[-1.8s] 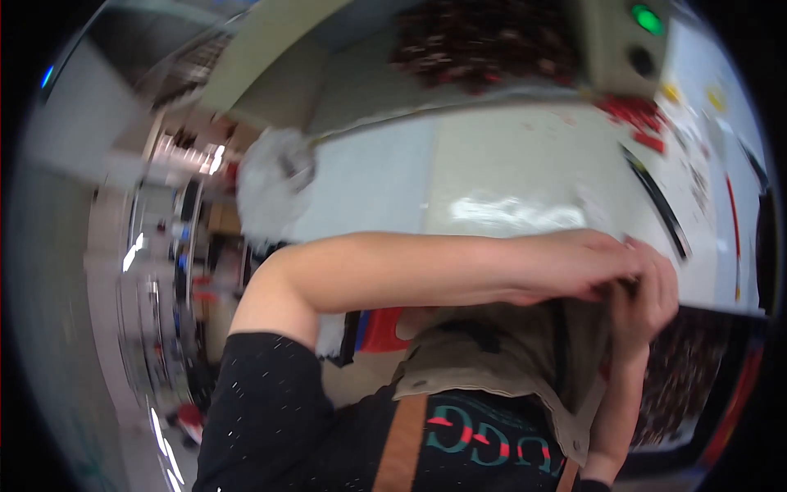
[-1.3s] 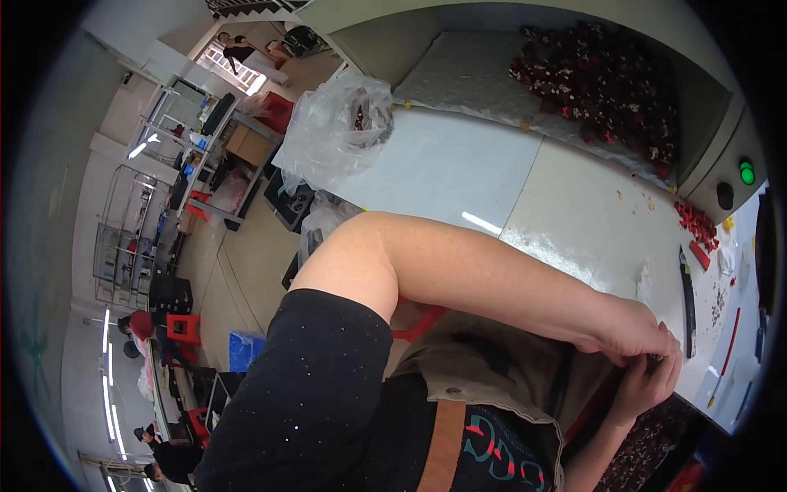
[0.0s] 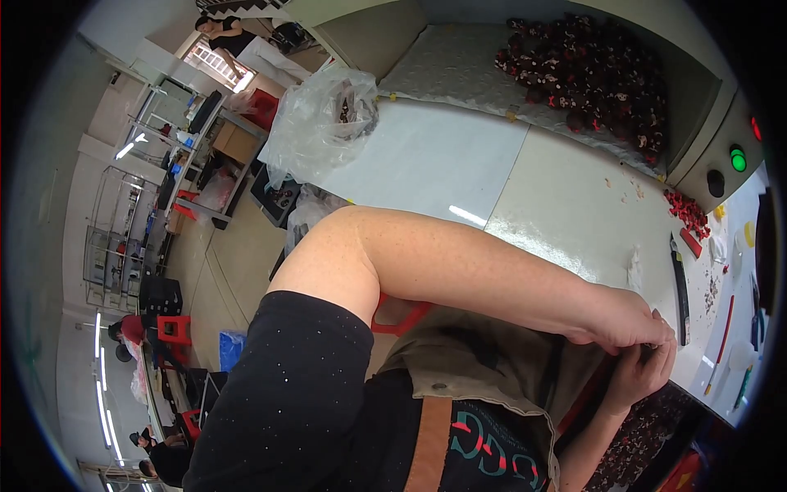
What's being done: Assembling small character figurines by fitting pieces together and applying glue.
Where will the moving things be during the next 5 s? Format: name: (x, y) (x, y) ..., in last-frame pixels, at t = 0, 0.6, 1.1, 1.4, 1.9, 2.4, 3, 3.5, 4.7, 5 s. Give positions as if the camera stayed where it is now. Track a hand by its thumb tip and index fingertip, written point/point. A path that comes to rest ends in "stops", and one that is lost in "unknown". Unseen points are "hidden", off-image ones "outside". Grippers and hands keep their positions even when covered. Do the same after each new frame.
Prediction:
left hand: (665, 333)/(648, 357) (669, 334)/(653, 353) (670, 339)/(658, 353) (671, 343)/(664, 342) (659, 330)/(648, 353) (668, 321)/(651, 334) (671, 322)/(656, 332) (660, 321)/(642, 337) (669, 319)/(652, 332) (667, 318)/(653, 331)
right hand: (644, 330)/(656, 319) (645, 329)/(657, 318) (653, 333)/(664, 321) (657, 329)/(666, 317) (630, 319)/(644, 311) (632, 322)/(655, 317) (632, 320)/(658, 315) (619, 322)/(646, 319) (630, 320)/(656, 315) (630, 320)/(657, 316)

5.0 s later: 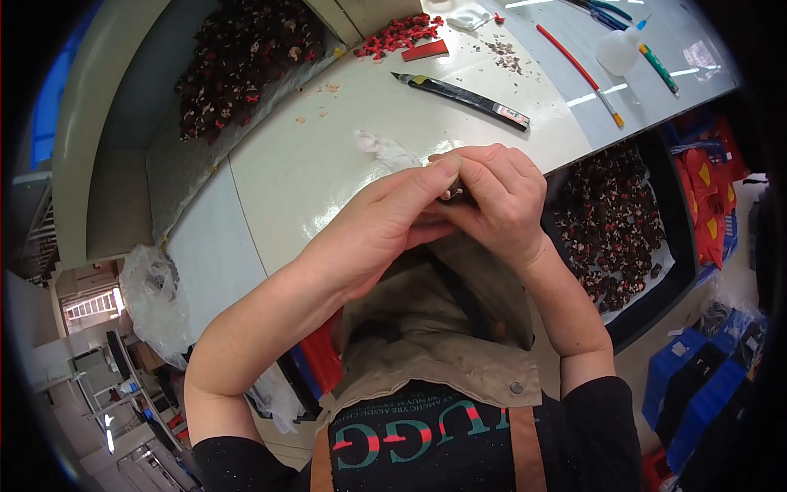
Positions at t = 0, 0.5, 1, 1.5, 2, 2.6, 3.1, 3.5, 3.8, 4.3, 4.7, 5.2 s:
small brown monkey figurine with red bow: (454, 192) (438, 182) (446, 215) (415, 303) (403, 309) (403, 309) (404, 305) (404, 303) (405, 302) (410, 312) stops
left hand: (442, 159)/(466, 173) (422, 147)/(456, 165) (426, 190)/(464, 199) (399, 290)/(436, 279) (385, 292)/(416, 280) (384, 296)/(416, 281) (385, 293)/(419, 280) (386, 290)/(419, 278) (387, 288)/(418, 277) (421, 330)/(416, 290) (424, 334)/(409, 287) (420, 328)/(400, 286)
right hand: (433, 194)/(448, 161) (423, 208)/(447, 155) (432, 228)/(456, 188) (424, 314)/(424, 284) (412, 318)/(413, 294) (411, 318)/(412, 295) (410, 316)/(412, 291) (410, 314)/(412, 289) (411, 312)/(412, 288) (422, 313)/(421, 295) (426, 306)/(420, 297) (415, 312)/(414, 292)

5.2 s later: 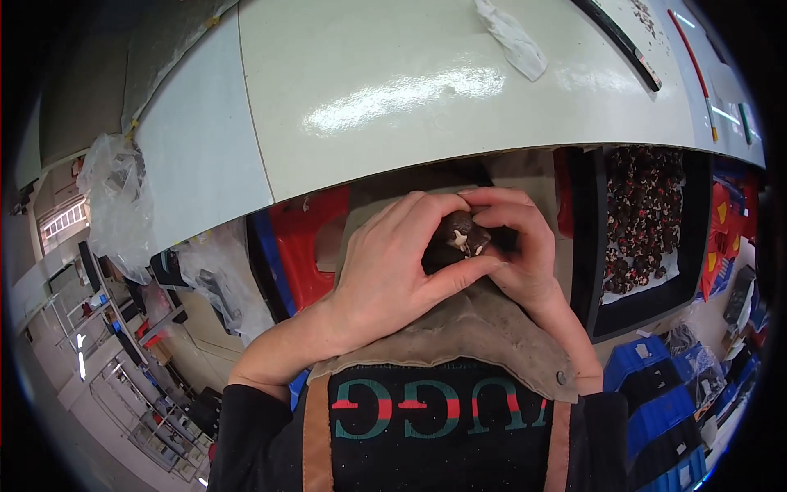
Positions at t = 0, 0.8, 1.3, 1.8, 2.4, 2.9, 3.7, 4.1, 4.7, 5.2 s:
small brown monkey figurine with red bow: (462, 235) (457, 231) (458, 233) (472, 226) (476, 230) (467, 228) (488, 227) (488, 228) (484, 230) (569, 192)
left hand: (475, 266)/(463, 205) (435, 195)/(478, 232) (440, 202)/(479, 233) (470, 257)/(477, 187) (476, 267)/(478, 197) (476, 257)/(470, 199) (462, 210)/(480, 199) (459, 207)/(480, 200) (459, 211)/(478, 204) (477, 352)/(508, 352)
right hand: (463, 241)/(479, 218) (478, 244)/(458, 203) (478, 250)/(464, 216) (513, 240)/(526, 207) (494, 262)/(503, 240) (488, 260)/(492, 236) (504, 252)/(510, 220) (503, 252)/(507, 221) (498, 252)/(501, 226) (577, 213)/(581, 196)

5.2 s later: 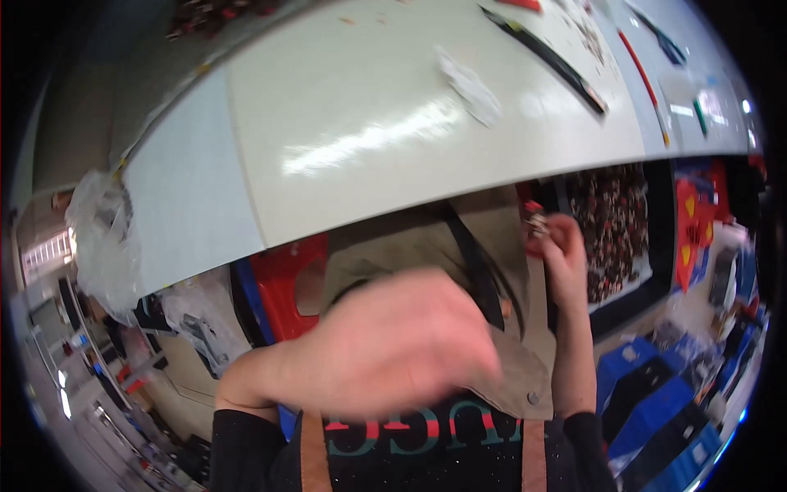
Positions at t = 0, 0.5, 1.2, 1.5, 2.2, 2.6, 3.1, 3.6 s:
small brown monkey figurine with red bow: hidden hidden hidden (349, 12) (469, 268) (466, 265) (471, 269) (470, 278)
left hand: (460, 367)/(487, 366) (386, 227)/(415, 208) outside outside (454, 254)/(470, 236) (448, 251)/(461, 233) (455, 267)/(471, 231) (456, 284)/(473, 246)
right hand: (544, 240)/(546, 223) (635, 248)/(633, 244) (441, 150)/(450, 148) (469, 169)/(475, 164) (471, 296)/(487, 275) (470, 293)/(484, 269) (470, 297)/(484, 273) (464, 306)/(482, 281)

